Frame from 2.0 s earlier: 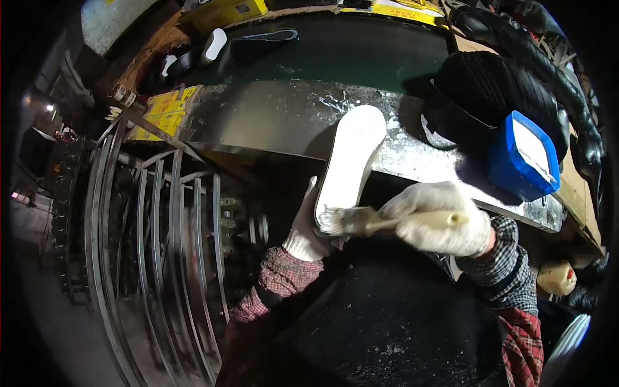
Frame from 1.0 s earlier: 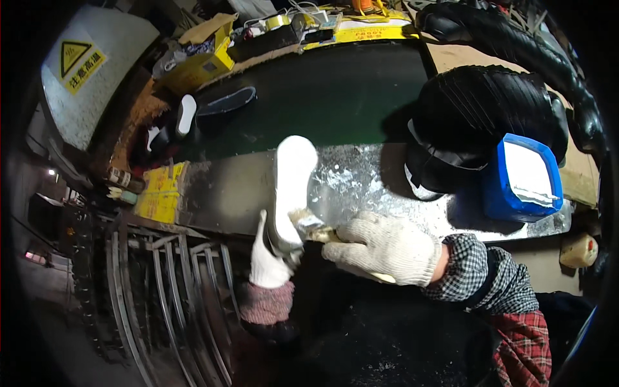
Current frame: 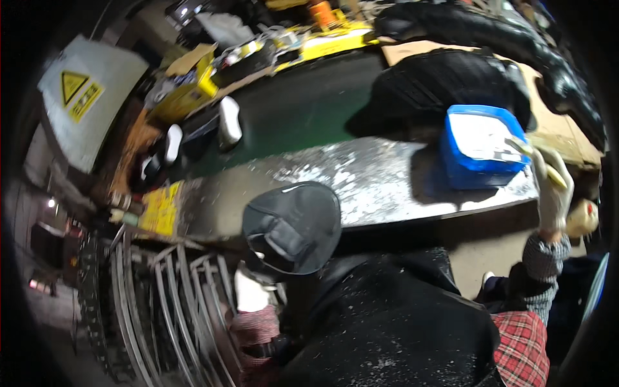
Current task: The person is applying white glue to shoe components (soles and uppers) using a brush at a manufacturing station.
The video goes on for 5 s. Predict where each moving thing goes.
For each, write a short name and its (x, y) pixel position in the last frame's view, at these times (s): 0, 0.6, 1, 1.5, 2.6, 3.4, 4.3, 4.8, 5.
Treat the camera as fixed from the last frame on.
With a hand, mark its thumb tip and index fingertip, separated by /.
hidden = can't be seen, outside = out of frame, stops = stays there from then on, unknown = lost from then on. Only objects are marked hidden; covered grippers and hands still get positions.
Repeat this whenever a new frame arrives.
wooden-handled glue brush: (537, 160) (341, 174) (259, 222) (374, 250) (376, 198) (317, 210) (509, 145) (331, 214) (354, 195)
black shoe upper: (291, 228) (274, 230) (304, 199) (300, 204) (218, 133) stops
shoe last with white insole: hidden hidden hidden hidden hidden (259, 314) (322, 228) (315, 241) (319, 246)
left hand: (271, 254)/(271, 237) (282, 237)/(280, 221) (320, 238)/(315, 220) (292, 222)/(284, 227) (248, 225)/(262, 217) (246, 308)/(248, 308) (296, 248)/(337, 226) (284, 261)/(322, 257) (284, 267)/(317, 254)
right hand: (534, 156)/(533, 154) (353, 171)/(348, 169) (260, 239)/(260, 216) (388, 258)/(381, 247) (393, 205)/(391, 188) (313, 219)/(332, 202) (516, 137)/(514, 140) (343, 219)/(338, 204) (349, 203)/(349, 198)

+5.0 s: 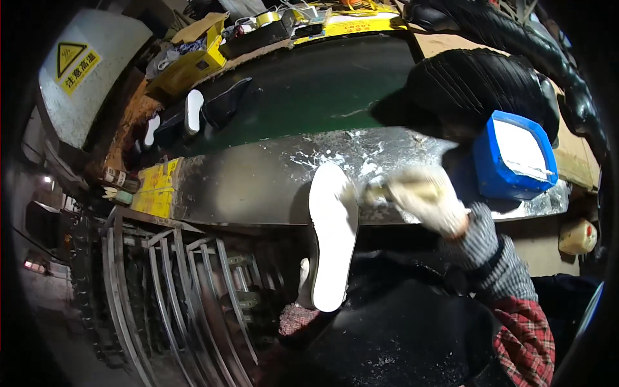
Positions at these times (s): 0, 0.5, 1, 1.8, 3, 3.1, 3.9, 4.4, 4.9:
wooden-handled glue brush: (395, 192) (365, 270) (386, 277) (379, 226) hidden hidden (549, 155) (552, 216) (398, 183)
shoe last with white insole: (332, 235) (337, 221) (335, 225) (320, 233) (243, 92) stops
black shoe upper: hidden hidden hidden hidden hidden hidden (311, 164) (301, 183) (299, 229)
left hand: (296, 259)/(333, 246) (302, 246)/(343, 237) (299, 248)/(336, 243) (285, 255)/(325, 246) (389, 80)/(412, 94) (384, 81)/(408, 96) (307, 178)/(302, 163) (309, 213)/(294, 187) (309, 243)/(306, 224)
right hand: (390, 201)/(387, 193) (370, 267)/(369, 254) (406, 296)/(395, 280) (385, 255)/(376, 261) (525, 78)/(529, 80) (522, 78)/(525, 79) (549, 150)/(547, 149) (556, 225)/(555, 212) (418, 187)/(408, 175)

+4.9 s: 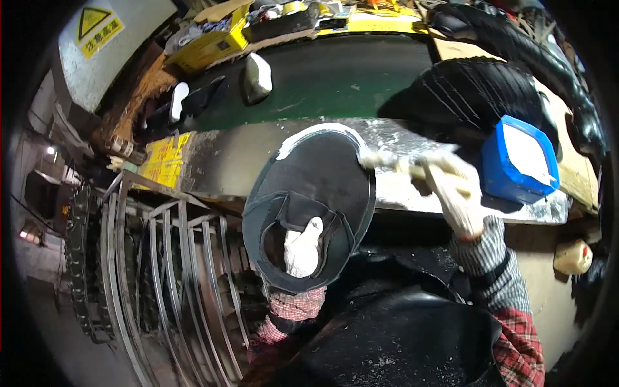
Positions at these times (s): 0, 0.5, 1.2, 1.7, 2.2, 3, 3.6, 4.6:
wooden-handled glue brush: (411, 166) (328, 277) (449, 165) (435, 215) (419, 201) (405, 200) (553, 166) (415, 135)
black shoe upper: (309, 208) (337, 175) (327, 203) (241, 75) stops
shoe last with white insole: hidden hidden hidden hidden (253, 286) (273, 272) (351, 195) (363, 218)
left hand: (318, 221)/(318, 202) (332, 205)/(331, 204) (347, 217)/(340, 192) (300, 106)/(293, 116) (265, 296)/(274, 297) (271, 286)/(285, 276) (336, 236)/(374, 214) (321, 230)/(373, 245)
right hand: (431, 172)/(421, 161) (342, 286)/(321, 257) (462, 186)/(452, 166) (443, 229)/(443, 210) (443, 202)/(440, 195) (416, 213)/(426, 192) (555, 158)/(552, 162) (421, 141)/(417, 143)

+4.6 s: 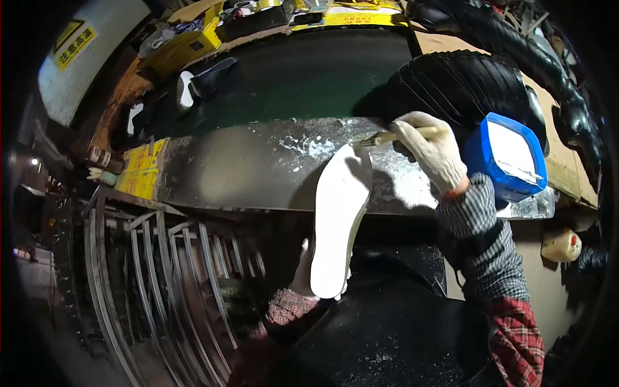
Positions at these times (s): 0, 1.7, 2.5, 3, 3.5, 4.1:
wooden-handled glue brush: (387, 137) (454, 187) (543, 161) (543, 188) (470, 160) (324, 163)
shoe last with white insole: (339, 221) (228, 140) (209, 88) stops
black shoe upper: hidden hidden (337, 93) (312, 153) (307, 186) (321, 192)
left hand: (295, 237)/(349, 248) (225, 159)/(247, 161) (341, 85)/(336, 90) (299, 176)/(293, 138) (316, 212)/(318, 216) (314, 208)/(315, 194)
right hand: (393, 144)/(390, 146) (462, 213)/(465, 192) (540, 160)/(539, 157) (540, 191)/(541, 186) (470, 179)/(468, 156) (343, 176)/(332, 143)

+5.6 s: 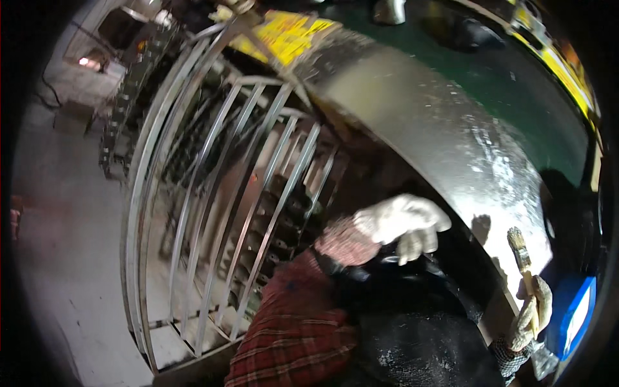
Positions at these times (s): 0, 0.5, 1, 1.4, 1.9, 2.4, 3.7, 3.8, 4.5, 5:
wooden-handled glue brush: (526, 276) (496, 264) hidden hidden hidden hidden (497, 283) (500, 288) (455, 329) (544, 234)
shoe last with white insole: hidden hidden hidden hidden (481, 255) (482, 255) (449, 233) (449, 231) (467, 254) (459, 240)
left hand: (430, 214)/(440, 222) (315, 151)/(311, 150) (281, 130)/(301, 121) (302, 243)/(357, 224) (408, 228)/(449, 224) (419, 228)/(449, 240) (395, 221)/(429, 249) (396, 221)/(429, 248) (412, 221)/(446, 253) (399, 218)/(432, 251)
right hand: (530, 299)/(536, 282) (479, 282)/(497, 255) unknown

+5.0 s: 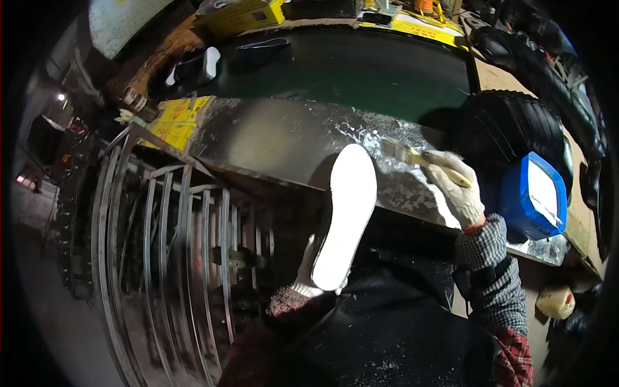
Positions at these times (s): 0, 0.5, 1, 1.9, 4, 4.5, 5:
wooden-handled glue brush: (426, 162) (443, 203) (542, 247) (545, 230) (441, 210) (413, 204) (424, 202)
shoe last with white insole: (345, 218) (277, 109) (251, 56) stops
black shoe upper: hidden hidden (465, 135) (286, 175) (294, 84) (266, 70) (266, 70)
left hand: (306, 234)/(347, 243) (247, 124)/(266, 125) (455, 100)/(451, 120) (275, 187)/(288, 184) (318, 104)/(308, 103) (262, 275)/(268, 282) (238, 265)/(241, 267)
right hand: (426, 178)/(420, 163) (446, 226)/(449, 207) (545, 268)/(547, 253) (554, 235)/(553, 228) (453, 219)/(450, 207) (436, 215)/(433, 197) (437, 212)/(440, 192)

